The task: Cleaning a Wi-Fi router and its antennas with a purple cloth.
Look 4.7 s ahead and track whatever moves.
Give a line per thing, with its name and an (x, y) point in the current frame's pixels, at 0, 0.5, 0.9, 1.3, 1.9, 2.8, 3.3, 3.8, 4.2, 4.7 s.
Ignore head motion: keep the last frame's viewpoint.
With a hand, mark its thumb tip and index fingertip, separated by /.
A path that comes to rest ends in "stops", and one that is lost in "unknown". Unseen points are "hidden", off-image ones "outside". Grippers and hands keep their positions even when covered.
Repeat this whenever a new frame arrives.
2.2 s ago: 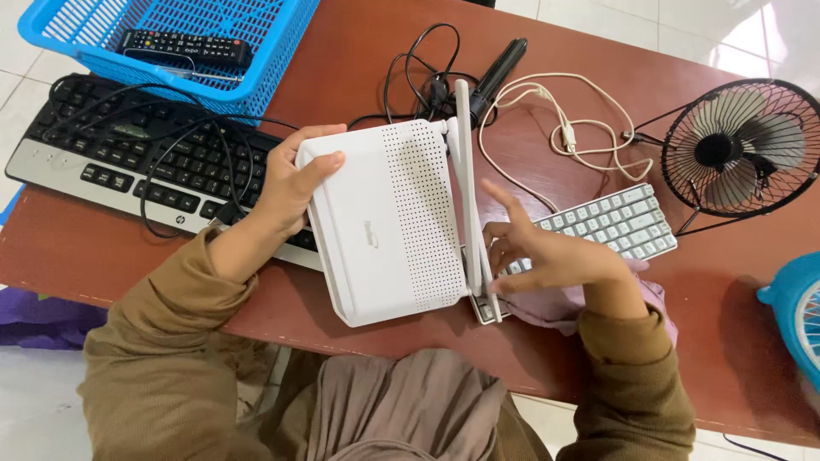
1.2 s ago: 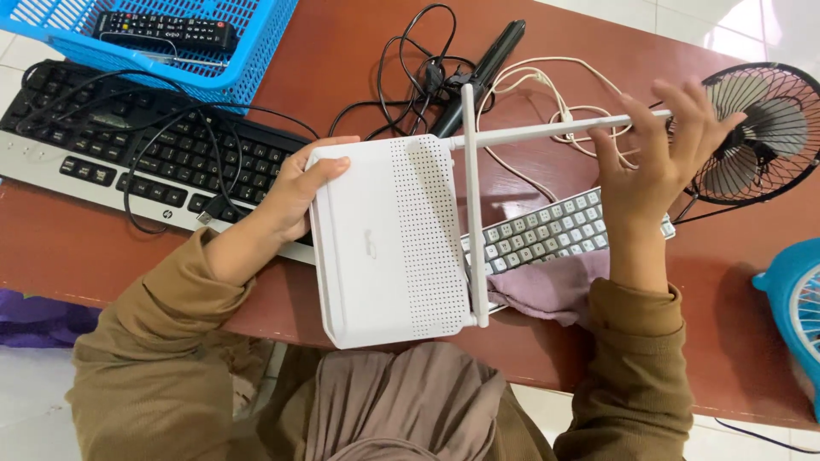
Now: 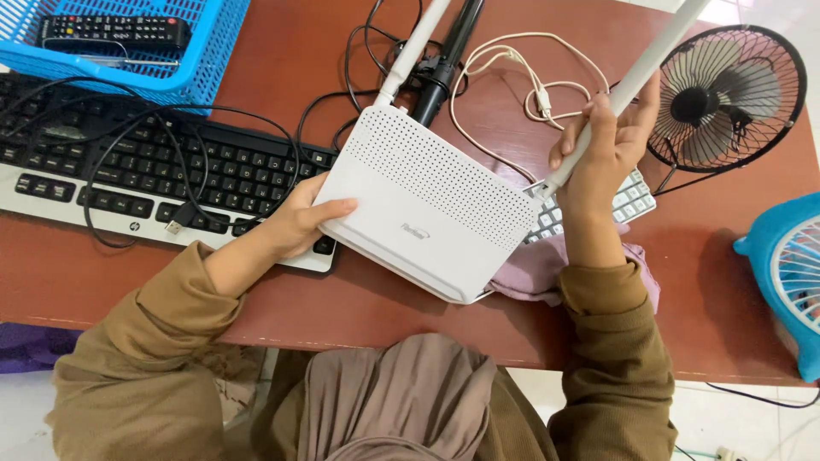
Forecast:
white Wi-Fi router: (429, 205) (406, 173) (446, 187) (388, 158) (398, 192) (464, 249) (468, 218) (447, 221) stops
purple cloth: (551, 271) (567, 271) (637, 208) (547, 250) (609, 293) (633, 349) (666, 298) (532, 239) (509, 246) (527, 238)
small white keyboard: (570, 215) (570, 215) (570, 215) (570, 215) (580, 249) (645, 310) (637, 307) stops
left hand: (350, 204)/(365, 182) (321, 179)/(333, 160) (370, 187)/(384, 174) (295, 164)/(314, 155) (282, 183)/(312, 170) (393, 236)/(409, 217) (404, 205)/(418, 190) (394, 219)/(404, 200) (392, 218)/(393, 195) (403, 251)/(385, 181)
right hand: (604, 102)/(654, 67) (534, 297)/(531, 248) (652, 194)/(687, 173) (526, 291)/(538, 223) (546, 329)/(498, 247) (596, 373)/(572, 281) (656, 269)/(676, 229) (527, 180)/(526, 160) (453, 290)/(422, 257) (486, 259)/(456, 239)

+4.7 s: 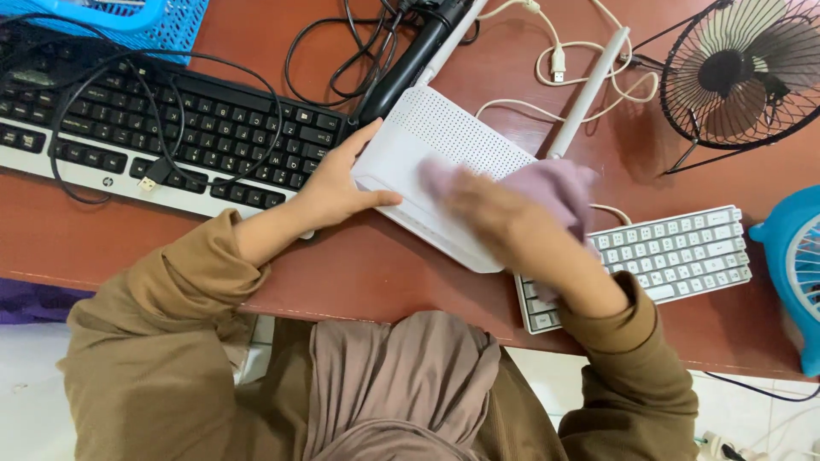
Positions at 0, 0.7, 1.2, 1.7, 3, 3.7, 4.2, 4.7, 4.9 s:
white Wi-Fi router: (442, 173) (441, 177) (446, 175) (446, 175) (471, 191) (475, 180) (495, 196) (496, 185) (486, 173)
purple cloth: (541, 199) (534, 215) (577, 179) (581, 169) (587, 199) (570, 175) (615, 237) (596, 170) (608, 168)
left hand: (398, 202)/(381, 122) (390, 202)/(387, 125) (402, 234)/(409, 189) (391, 326)/(413, 307) (408, 245)/(463, 168) (405, 225)/(469, 157) (423, 245)/(467, 161) (433, 229)/(459, 164) (426, 220)/(456, 154)
right hand: (487, 213)/(456, 191) (456, 246)/(428, 216) (527, 198)/(505, 164) (527, 205)/(510, 180) (533, 242)/(517, 229) (561, 208)/(556, 192) (546, 310)/(526, 300) (577, 202)/(565, 181) (561, 209)/(559, 179)

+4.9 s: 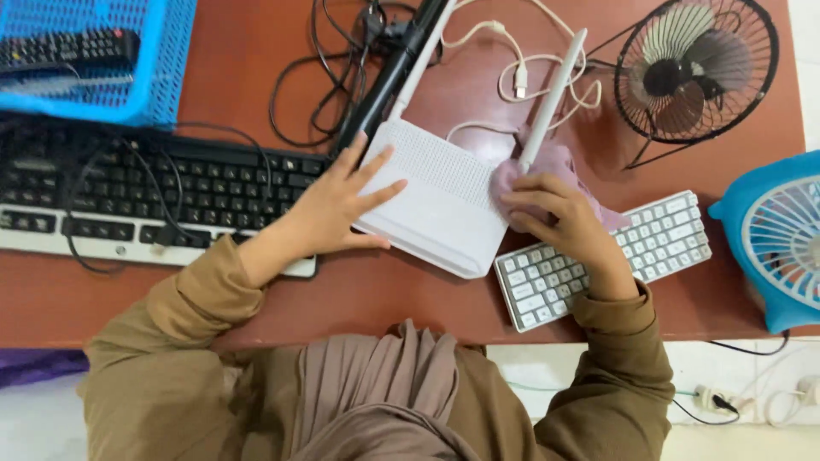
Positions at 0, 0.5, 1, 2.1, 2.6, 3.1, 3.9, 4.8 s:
white Wi-Fi router: (436, 197) (432, 194) (426, 198) (427, 217) (420, 213) (420, 203) (426, 202) (430, 204)
purple cloth: (551, 179) (548, 179) (522, 199) (507, 191) (494, 184) (460, 193) (515, 219) (568, 192)
left hand: (388, 247)/(406, 183) (379, 246)/(401, 177) (381, 248)/(386, 169) (350, 245)/(366, 175) (351, 246)/(342, 148) (351, 236)/(361, 169) stops
right hand: (514, 221)/(507, 195) (495, 205)/(476, 188) (431, 231)/(399, 206) (394, 200)/(378, 167) (389, 210)/(364, 184) (372, 265)/(352, 250) (485, 300)/(445, 278) (527, 208)/(502, 180)

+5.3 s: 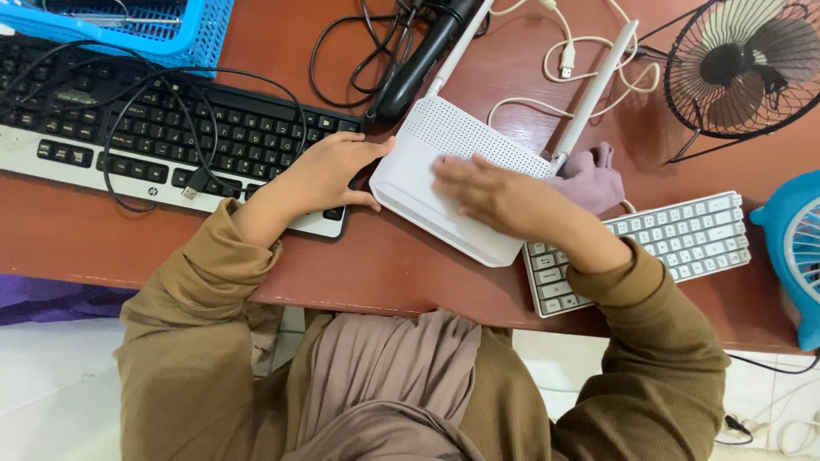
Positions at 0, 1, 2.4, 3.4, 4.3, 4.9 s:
white Wi-Fi router: (461, 179) (459, 185) (465, 174) (486, 171) (487, 182) (442, 228)
purple cloth: (583, 186) (548, 188) (558, 199) (558, 199) (548, 208) (501, 268)
small white keyboard: (637, 254) (637, 254) (654, 232) (682, 206) stops
left hand: (376, 209)/(390, 143) (376, 211)/(392, 145) (375, 202)/(394, 141) (412, 228)/(427, 147) (446, 150)/(443, 107) (406, 189)/(408, 145)
right hand: (462, 212)/(433, 189) (418, 234)/(402, 183) (561, 313)/(587, 248) (614, 302)/(631, 233) (517, 232)/(580, 191) (571, 244)/(591, 209)

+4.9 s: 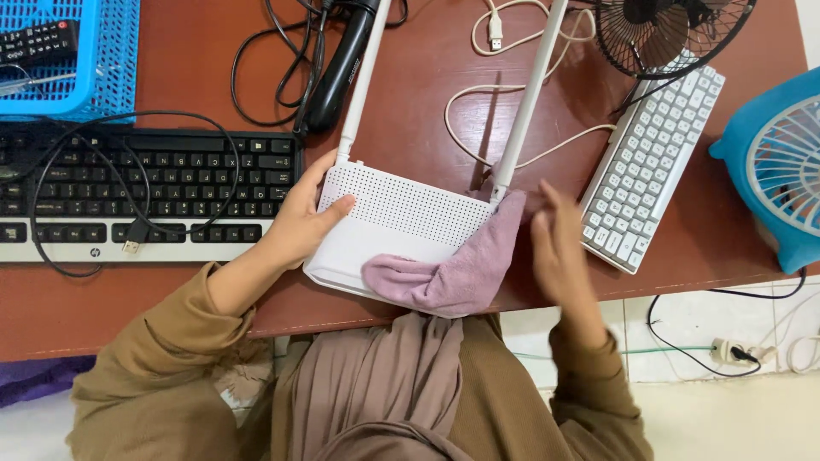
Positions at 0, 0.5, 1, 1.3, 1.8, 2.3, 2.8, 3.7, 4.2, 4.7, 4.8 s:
white Wi-Fi router: (400, 233) (400, 229) (403, 233) (404, 219) (394, 210) (411, 224) (393, 223) (409, 218) (408, 214) (416, 215) (413, 218)
purple cloth: (461, 269) (461, 269) (461, 269) (461, 269) (442, 220) (381, 206) (420, 218) (386, 218) (414, 207) (382, 238) (398, 210)
white USB cable: (506, 64) (500, 69) (516, 39) (481, 58) stops
left hand: (355, 200)/(350, 152) (354, 197)/(347, 146) (362, 196)/(355, 147) (358, 183)/(339, 135) (360, 178)/(345, 132) (336, 185)/(345, 143) (346, 248)/(340, 158) (353, 265)/(338, 152) (345, 274)/(351, 152) (343, 273)/(358, 167) (343, 274)/(355, 163)
right hand: (536, 221)/(550, 182) (533, 165)/(533, 156) (554, 88)/(570, 79) (550, 168)/(562, 147) (416, 297)/(398, 258) (368, 267)/(344, 231) (409, 229)/(396, 156) (401, 249)/(362, 222) (417, 211)/(406, 191) (395, 266)/(369, 253) (418, 234)/(373, 193)

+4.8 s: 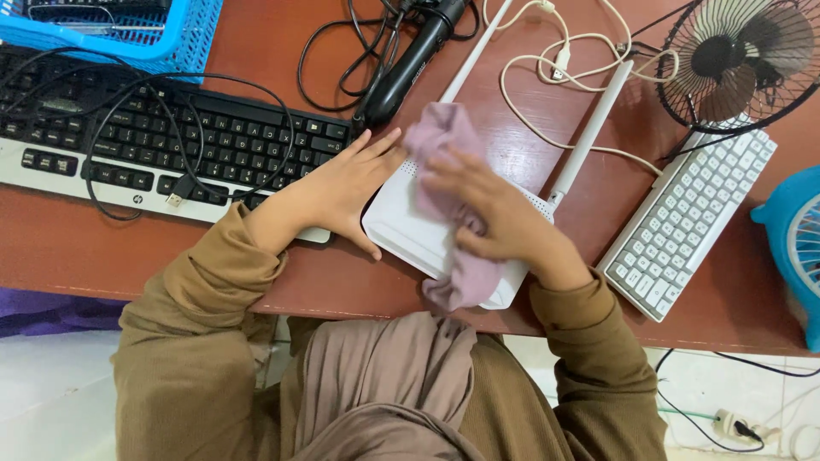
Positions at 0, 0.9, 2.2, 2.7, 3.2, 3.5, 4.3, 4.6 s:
purple cloth: (451, 205) (456, 210) (447, 215) (471, 199) (476, 193) (419, 252) (427, 273) (444, 235)
left hand: (374, 260)/(408, 156) (378, 256)/(406, 146) (379, 242)/(404, 156) (382, 242)/(409, 144) (379, 240)/(407, 146) (380, 232)/(406, 145) (380, 237)/(405, 145) (379, 241)/(404, 139)
right hand: (460, 233)/(427, 185) (467, 223)/(437, 179) (457, 245)/(418, 201) (467, 207)/(497, 200) (485, 195)/(463, 155) (447, 256)/(411, 236) (443, 283)/(424, 269) (450, 252)/(434, 238)

